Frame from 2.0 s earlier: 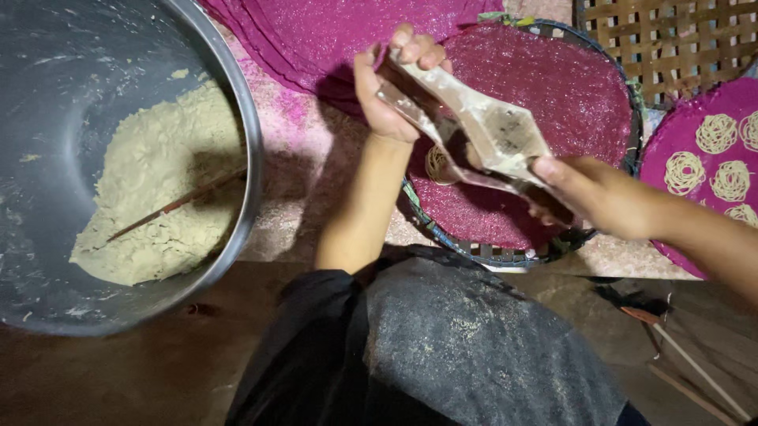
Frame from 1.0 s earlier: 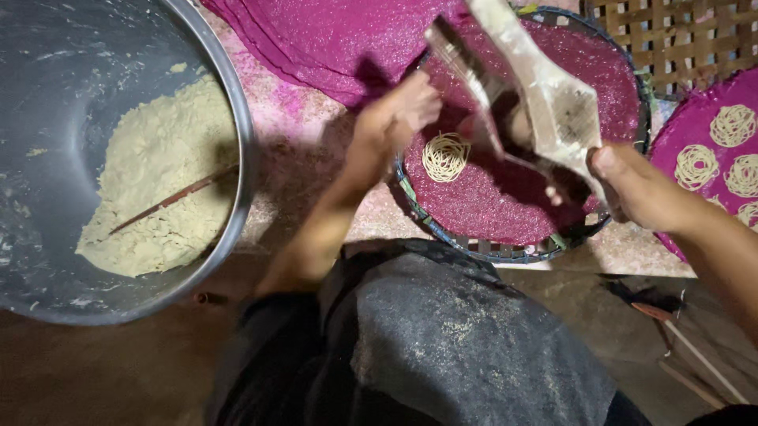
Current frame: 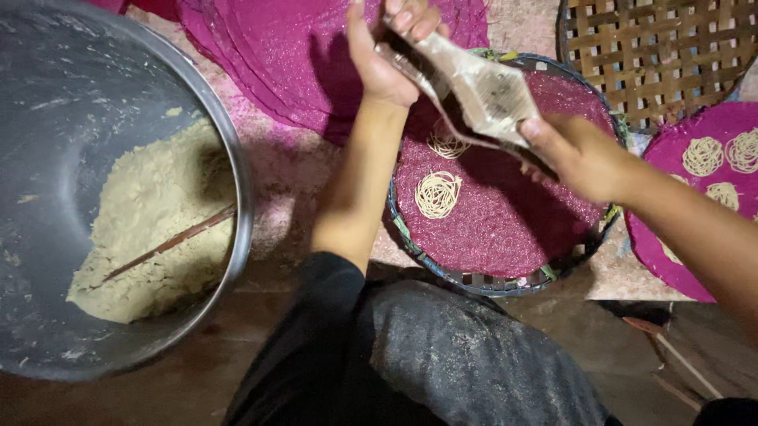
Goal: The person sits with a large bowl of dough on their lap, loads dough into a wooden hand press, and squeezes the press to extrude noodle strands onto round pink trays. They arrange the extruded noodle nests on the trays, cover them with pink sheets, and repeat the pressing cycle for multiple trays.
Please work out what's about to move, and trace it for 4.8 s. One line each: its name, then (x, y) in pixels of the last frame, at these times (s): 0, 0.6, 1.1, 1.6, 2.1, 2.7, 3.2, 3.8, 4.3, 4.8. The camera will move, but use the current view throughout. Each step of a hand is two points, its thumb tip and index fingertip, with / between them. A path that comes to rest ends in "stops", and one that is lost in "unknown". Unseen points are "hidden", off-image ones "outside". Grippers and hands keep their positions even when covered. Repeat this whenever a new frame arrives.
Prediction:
wooden hand press: (480, 101) (496, 88) (521, 95) (525, 61) (529, 67) (542, 45) (577, 87) (594, 76) (598, 68) (608, 48)
left hand: outside/(390, 22) (427, 18)/(466, 47) (418, 61)/(432, 50) outside outside outside/(516, 63) outside outside outside (553, 15)/(572, 60)
right hand: (536, 121)/(533, 158) (547, 110)/(537, 125) (572, 121)/(546, 158) (570, 88)/(564, 105) (570, 81)/(559, 112) (590, 73)/(580, 82) (635, 104)/(598, 137) (637, 96)/(628, 135) (643, 91)/(638, 116) (648, 86)/(633, 103)

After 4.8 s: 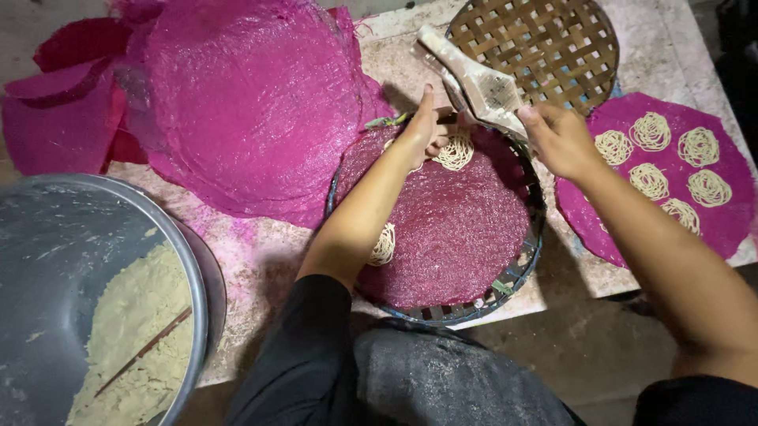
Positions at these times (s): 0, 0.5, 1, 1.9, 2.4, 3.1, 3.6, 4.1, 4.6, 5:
wooden hand press: (486, 92) (462, 99) outside outside outside outside (31, 372) (33, 362) (36, 364) (29, 372)
thin wooden spatula: (144, 350) (144, 350) (144, 350) (156, 331) (136, 308) (153, 363) (96, 365) (6, 370) (27, 390) (41, 342)
left hand: (434, 81)/(468, 107) (416, 132)/(399, 102) (262, 416)/(289, 374) (4, 406)/outside (9, 403)/outside outside (61, 379)/(27, 354) (70, 372)/(30, 354) (74, 368)/(14, 351) (63, 372)/(2, 355)
right hand: (526, 112)/(527, 126) (496, 149)/(498, 132) outside/(320, 379) (190, 311)/(164, 303) (166, 300)/(174, 294) (165, 362)/(170, 348) (101, 324)/(110, 312) (0, 407)/(19, 390) outside/(9, 408) (53, 373)/(42, 373)

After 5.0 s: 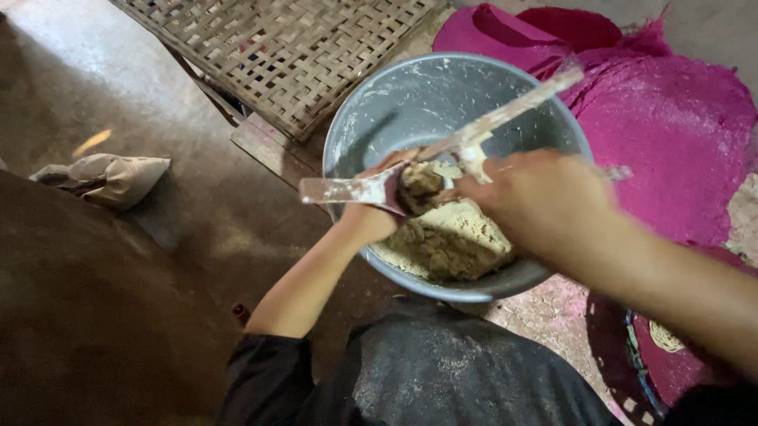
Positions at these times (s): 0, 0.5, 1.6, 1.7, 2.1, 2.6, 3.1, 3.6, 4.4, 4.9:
wooden hand press: (412, 178) (414, 174) (369, 144) (364, 144) (361, 137) (464, 225) (395, 253) (527, 312) outside outside
thin wooden spatula: (527, 183) (497, 200) (427, 210) (427, 213) (418, 210) (405, 216) (393, 222) (380, 228) stops
round woven tray with dark pink liner: (701, 337) (701, 337) (701, 337) (701, 337) (701, 337) (701, 337) (701, 337) (701, 337) (654, 352) (731, 383)
left hand: (421, 197)/(420, 156) (427, 197)/(432, 151) (383, 162)/(350, 116) (375, 161)/(355, 112) (372, 159)/(345, 113) (428, 276)/(445, 251) (415, 270)/(419, 231) (499, 314)/(496, 244) (546, 280)/(552, 250) (704, 319)/(740, 309)
right hand: (501, 204)/(489, 197) (464, 205)/(468, 196) (439, 228)/(429, 196) (453, 228)/(440, 202) (436, 237)/(429, 214) (551, 185)/(536, 122) (415, 278)/(403, 240) outside/(529, 345) outside outside

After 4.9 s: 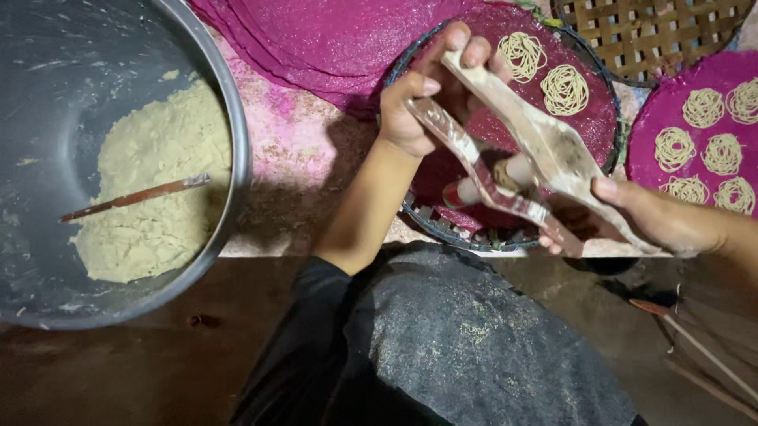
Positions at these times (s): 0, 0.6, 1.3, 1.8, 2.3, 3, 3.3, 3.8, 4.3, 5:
wooden hand press: (533, 166) (509, 137) (509, 125) (563, 108) (551, 101) (542, 106) (547, 83) (576, 76) (550, 171) (538, 169)
left hand: (429, 84)/(456, 47) (387, 43)/(418, 43) (415, 41)/(456, 50) (434, 146)/(446, 97) outside outside/(462, 12) outside (448, 112)/(462, 84) (441, 41)/(476, 80) (434, 54)/(460, 94)
right hand: (594, 179)/(547, 206) (560, 159)/(571, 189) (567, 155)/(546, 166) (614, 141)/(582, 174) (601, 124)/(592, 174) (591, 131)/(579, 180) (598, 109)/(592, 147) (613, 112)/(601, 146) (591, 193)/(582, 237) (576, 196)/(579, 232)

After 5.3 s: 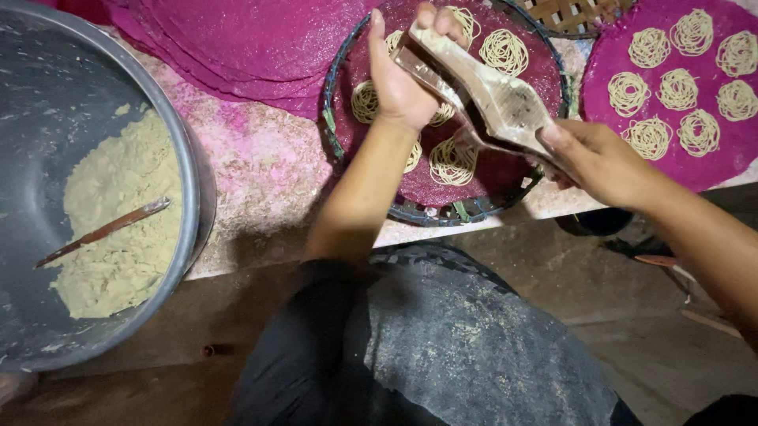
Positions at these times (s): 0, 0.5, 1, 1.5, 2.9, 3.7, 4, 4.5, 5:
wooden hand press: (497, 112) (538, 103) (532, 79) (523, 69) (426, 167) (171, 251) (74, 224) (16, 228) (42, 239)
coiled noodle nest: hidden hidden hidden (469, 129) (469, 129) (469, 129) (469, 129) (496, 138) (410, 101)
left hand: (376, 20)/(418, 35) (436, 120)/(449, 98) outside/(455, 3) outside/(448, 2) (478, 167)/(483, 127) (177, 282)/(227, 245) (118, 272)/(126, 259) (76, 264)/(73, 249) (91, 245)/(80, 260)
right hand: (549, 129)/(543, 151) (584, 130)/(570, 158) (578, 96)/(572, 131) (565, 89)/(558, 110) (562, 207)/(592, 107) (258, 136)/(232, 128) (439, 108)/(437, 90) (509, 136)/(522, 133) (411, 126)/(404, 113)

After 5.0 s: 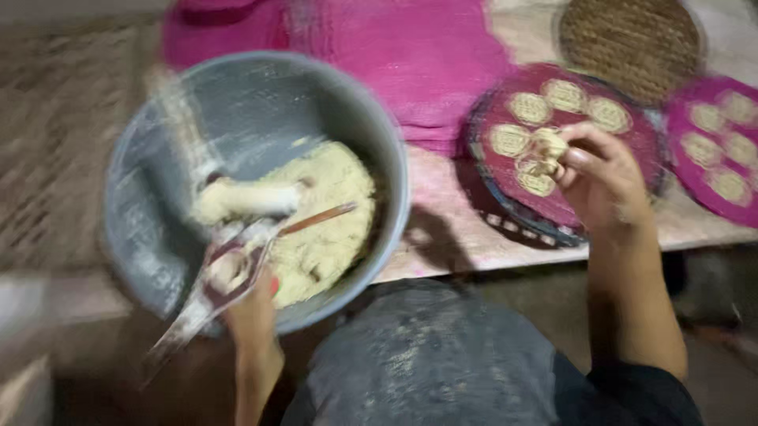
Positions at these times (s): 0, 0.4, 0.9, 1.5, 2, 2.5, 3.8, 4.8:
wooden hand press: (231, 243) (260, 223) (212, 244) (209, 239) (239, 226) (251, 217) (172, 202) (357, 177)
thin wooden spatula: (310, 220) (316, 212) (320, 205) (331, 231) (356, 178) (305, 193) (287, 222) hidden
coiled noodle nest: (547, 147) (265, 227) (235, 237) (232, 232) hidden hidden hidden hidden
left hand: (263, 253)/(254, 265) (281, 233)/(245, 206) (244, 233)/(181, 222) (236, 227)/(173, 217) (273, 226)/(218, 198) (272, 236)/(246, 203) (207, 204)/(134, 185) (368, 232)/(367, 199)
right hand: (573, 156)/(566, 147) (311, 238)/(257, 242) (344, 202)/(338, 192) (347, 233)/(333, 238) (374, 171)/(363, 180) (334, 176)/(329, 171) (322, 222)/(292, 203) (409, 85)/outside

